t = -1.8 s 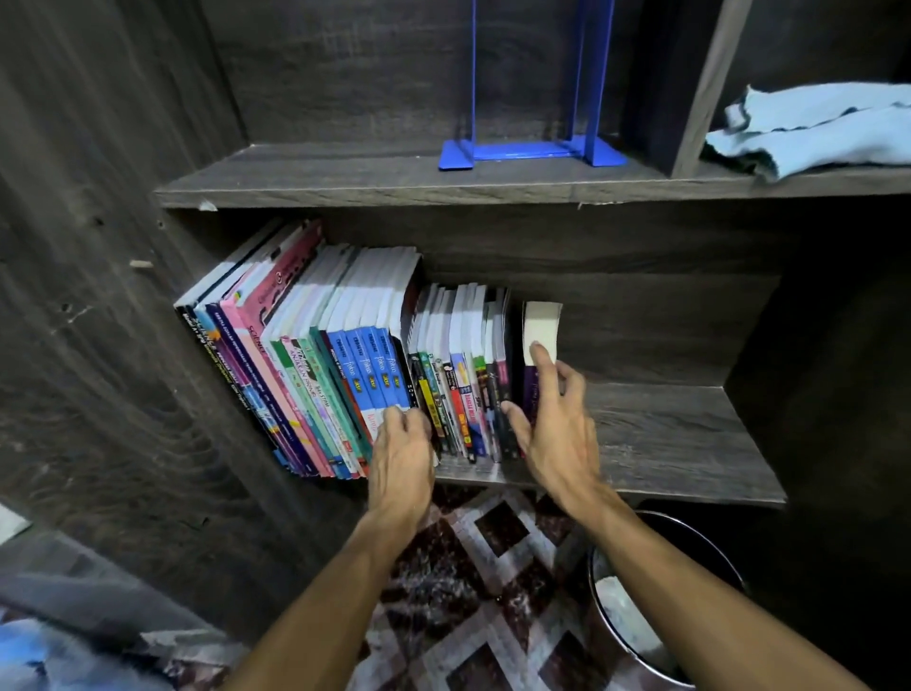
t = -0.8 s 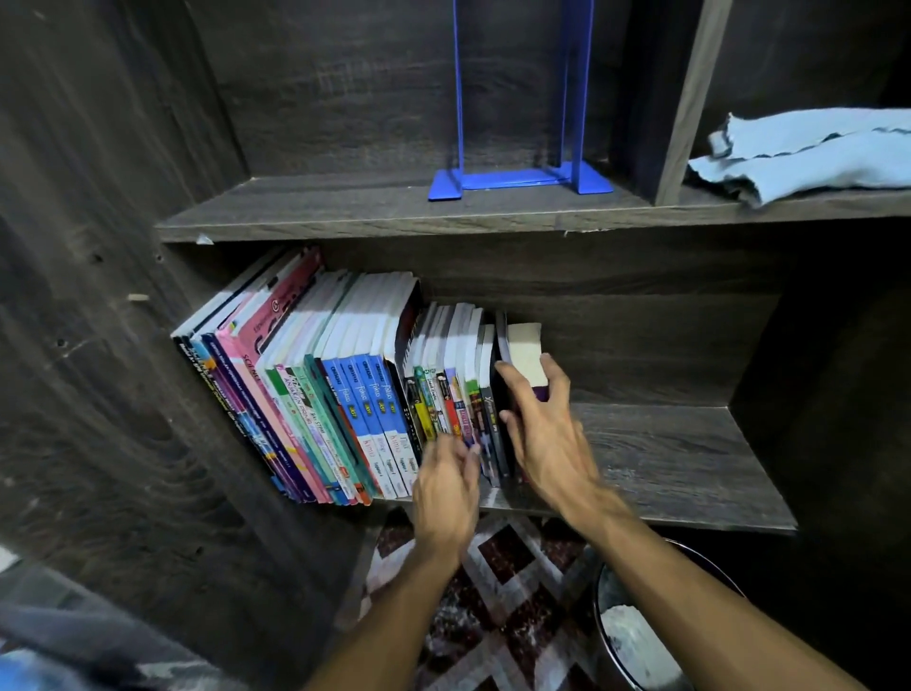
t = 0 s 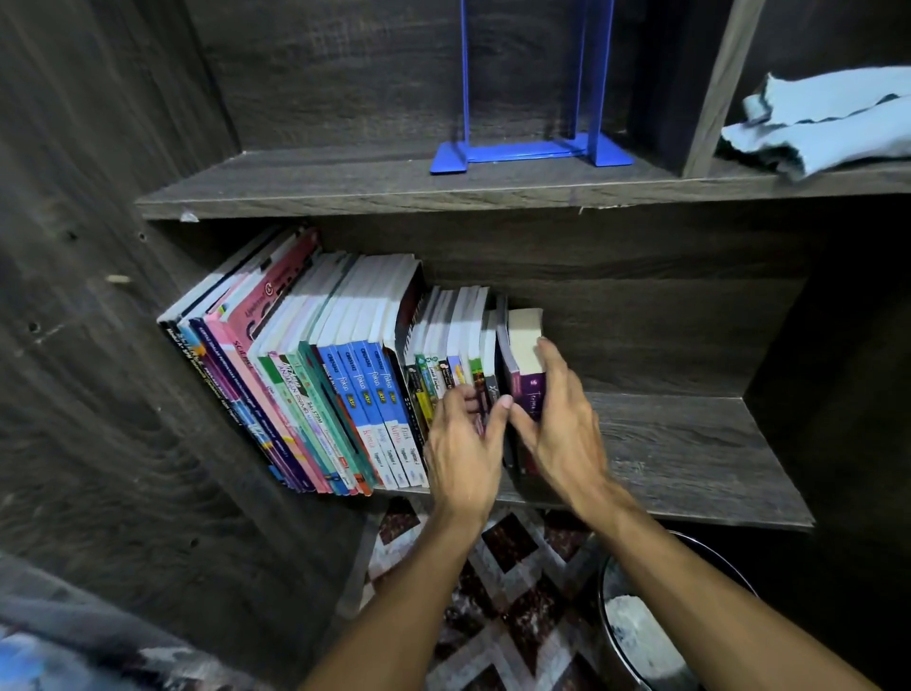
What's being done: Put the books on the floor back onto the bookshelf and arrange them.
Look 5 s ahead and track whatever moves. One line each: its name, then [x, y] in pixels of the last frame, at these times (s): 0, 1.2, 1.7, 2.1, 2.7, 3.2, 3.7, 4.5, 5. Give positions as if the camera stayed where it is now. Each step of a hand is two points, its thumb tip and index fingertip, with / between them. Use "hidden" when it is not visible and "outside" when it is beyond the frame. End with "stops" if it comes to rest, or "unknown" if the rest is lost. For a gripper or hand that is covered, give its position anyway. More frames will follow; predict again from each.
thin maroon book: [508, 363] [501, 377] [477, 427] [472, 430] [504, 383] [488, 376] [492, 323] stops
thick purple book: [528, 375] [534, 372] [524, 371] [543, 379] [558, 383] [519, 376] [522, 358] stops
left hand: [506, 398]/[477, 391] [507, 398]/[491, 403] [459, 451]/[433, 390] [480, 487]/[466, 414] [511, 404]/[478, 349] [502, 424]/[490, 434] [449, 407]/[444, 396] [453, 378]/[435, 340] [459, 392]/[434, 367]
right hand: [509, 403]/[545, 343] [530, 412]/[545, 367] [508, 394]/[495, 341] [524, 378]/[532, 354] [533, 384]/[582, 332] [500, 448]/[539, 379] [511, 419]/[541, 343] [482, 381]/[463, 340] [484, 378]/[473, 342]

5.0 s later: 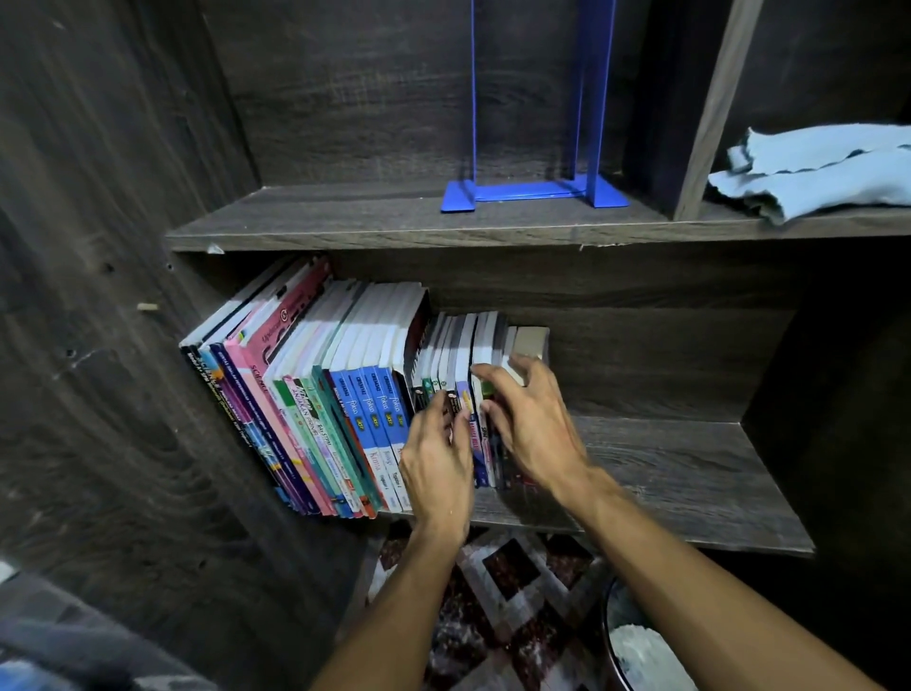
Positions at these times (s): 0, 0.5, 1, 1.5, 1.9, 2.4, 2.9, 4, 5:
red and black Hantu book: [453, 392] [450, 396] [441, 399] [375, 481] [376, 495] [411, 464] [458, 388] [443, 414] [442, 414]
thick purple book: [530, 378] [530, 378] [527, 392] [529, 400] [539, 402] [563, 397] [566, 397] [521, 391] [523, 394]
bunch of small paperbacks: [461, 379] [461, 379] [465, 386] [465, 401] [484, 402] [511, 397] [516, 396] [464, 391] [460, 392]
left hand: [464, 415]/[441, 390] [469, 414]/[449, 413] [465, 407]/[440, 399] [386, 461]/[364, 409] [390, 476]/[364, 420] [423, 463]/[400, 395] [463, 401]/[448, 354] [468, 454]/[461, 464] [486, 493]/[450, 457]
right hand: [488, 401]/[478, 367] [482, 402]/[466, 363] [468, 385]/[463, 359] [491, 399]/[434, 355] [473, 394]/[472, 368] [487, 397]/[499, 372] [491, 396]/[500, 372] [490, 432]/[539, 382] [488, 476]/[551, 409]

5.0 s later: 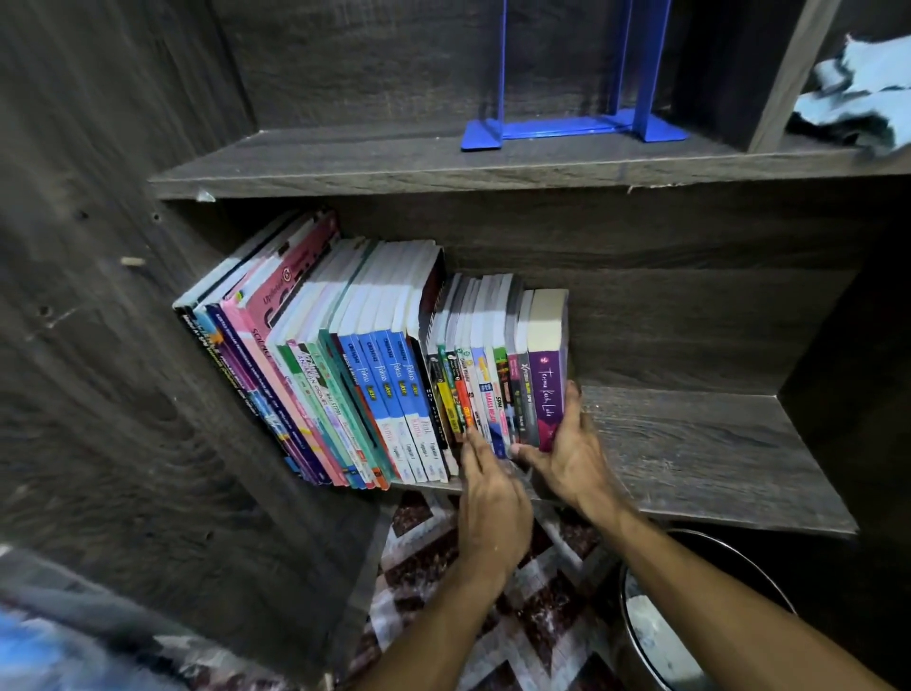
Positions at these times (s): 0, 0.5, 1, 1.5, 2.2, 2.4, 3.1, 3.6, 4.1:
thick purple book: [547, 363] [547, 363] [547, 363] [547, 363] [547, 363] [547, 363] [583, 358] [605, 357] [772, 373]
bunch of small paperbacks: [480, 362] [480, 362] [480, 362] [480, 362] [480, 362] [480, 362] [519, 360] [542, 362] [677, 374]
left hand: [505, 466]/[467, 428] [484, 440]/[468, 401] [421, 442]/[369, 391] [462, 487]/[421, 451] [476, 470]/[468, 449] [503, 437]/[445, 392] [511, 408]/[481, 383] [489, 355]/[540, 370] [632, 359]/[678, 383]
right hand: [506, 448]/[575, 379] [502, 441]/[574, 371] [493, 450]/[575, 383] [492, 473]/[569, 398] [522, 467]/[566, 393] [528, 443]/[577, 378] [545, 428]/[595, 358] [564, 436]/[604, 352] [728, 428]/[751, 372]

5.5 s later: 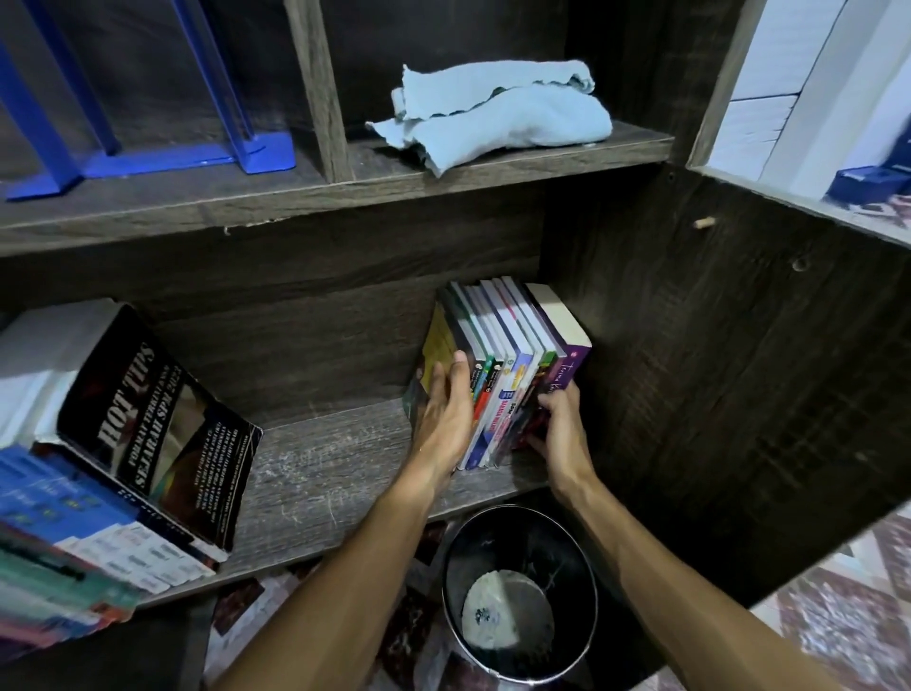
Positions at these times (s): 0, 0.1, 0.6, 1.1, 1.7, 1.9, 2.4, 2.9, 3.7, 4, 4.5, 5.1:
bunch of blue and white textbooks: [107, 449] [107, 449] [107, 449] [107, 449] [88, 436] [107, 432] [179, 424] [308, 394] [422, 381] [428, 380] [437, 380] [437, 379]
left hand: [463, 351]/[441, 351] [461, 354]/[440, 354] [439, 391]/[438, 389] [117, 499]/[133, 473] [44, 520]/outside [60, 512]/outside [57, 455]/[149, 439] [228, 397]/[265, 388] [366, 376]/[389, 365] [354, 376]/[387, 374] [367, 405]/[386, 391] [369, 427]/[377, 432]
right hand: [539, 394]/[538, 366] [535, 399]/[536, 373] [502, 447]/[521, 435] [235, 534]/[250, 509] [95, 540]/[135, 448] [114, 535]/[138, 448] [149, 511]/[154, 428] [314, 479]/[310, 405] [419, 461]/[452, 376] [420, 458]/[442, 384] [424, 462]/[448, 443] [421, 487]/[447, 500]

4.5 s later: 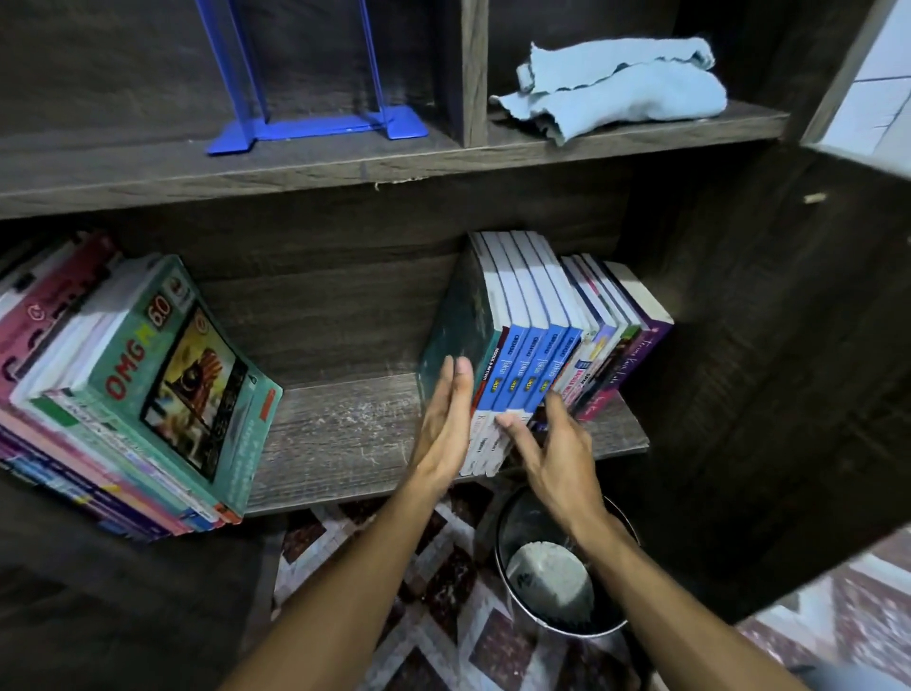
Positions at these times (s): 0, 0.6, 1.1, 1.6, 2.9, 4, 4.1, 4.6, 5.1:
bunch of large colourful workbooks: [107, 392] [107, 392] [107, 392] [108, 378] [332, 357] [410, 365] stops
left hand: [460, 356]/[467, 351] [456, 378]/[459, 385] [160, 449]/[165, 434] [63, 471]/outside [315, 417]/[285, 366] [383, 427]/[348, 372] [388, 427]/[349, 374] [404, 428]/[358, 374] [393, 427]/[349, 385]
right hand: [503, 415]/[523, 402] [495, 440]/[516, 456] [278, 484]/[301, 478] [71, 488]/[146, 382] [340, 435]/[351, 361] [410, 453]/[439, 389] [412, 449]/[445, 394] [429, 433]/[445, 451] [431, 442]/[463, 461]

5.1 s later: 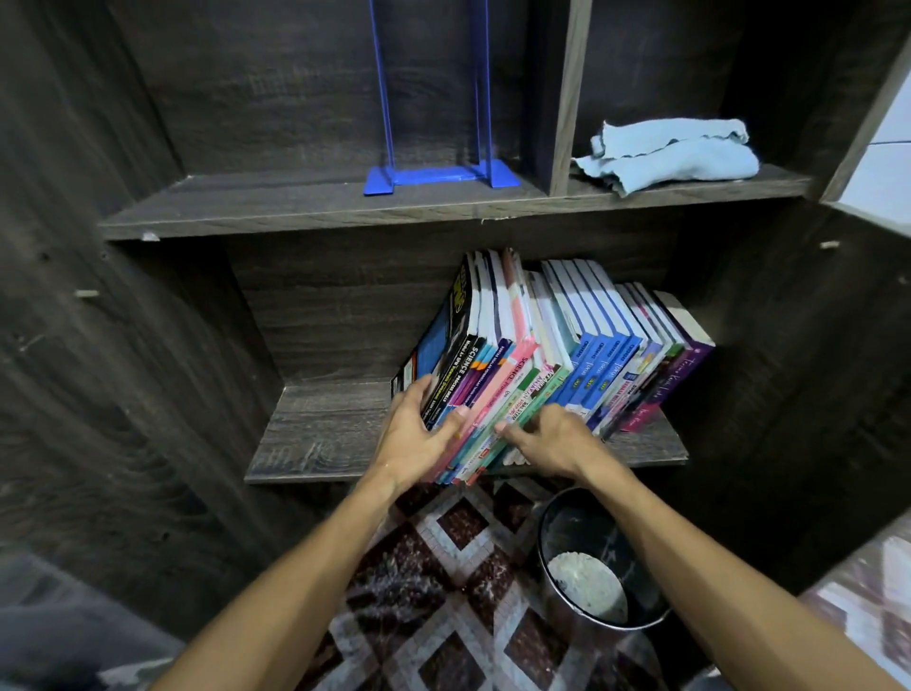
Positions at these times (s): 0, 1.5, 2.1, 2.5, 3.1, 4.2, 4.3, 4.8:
blue metal bookend: [386, 125] [313, 80] [179, 202] [243, 365] [273, 390] [264, 394] stops
left hand: [470, 406]/[433, 374] [303, 83]/[313, 125] [146, 260]/[161, 279] [225, 398]/[231, 406] [263, 413]/[265, 403] [335, 387]/[329, 378] [388, 384]/[383, 372] [491, 382]/[451, 325]
right hand: [497, 424]/[520, 446] [439, 182]/[453, 162] [334, 349]/[339, 329] [351, 434]/[350, 413] [337, 438]/[338, 421] [356, 434]/[354, 431] [384, 442]/[381, 433] [466, 441]/[466, 439]

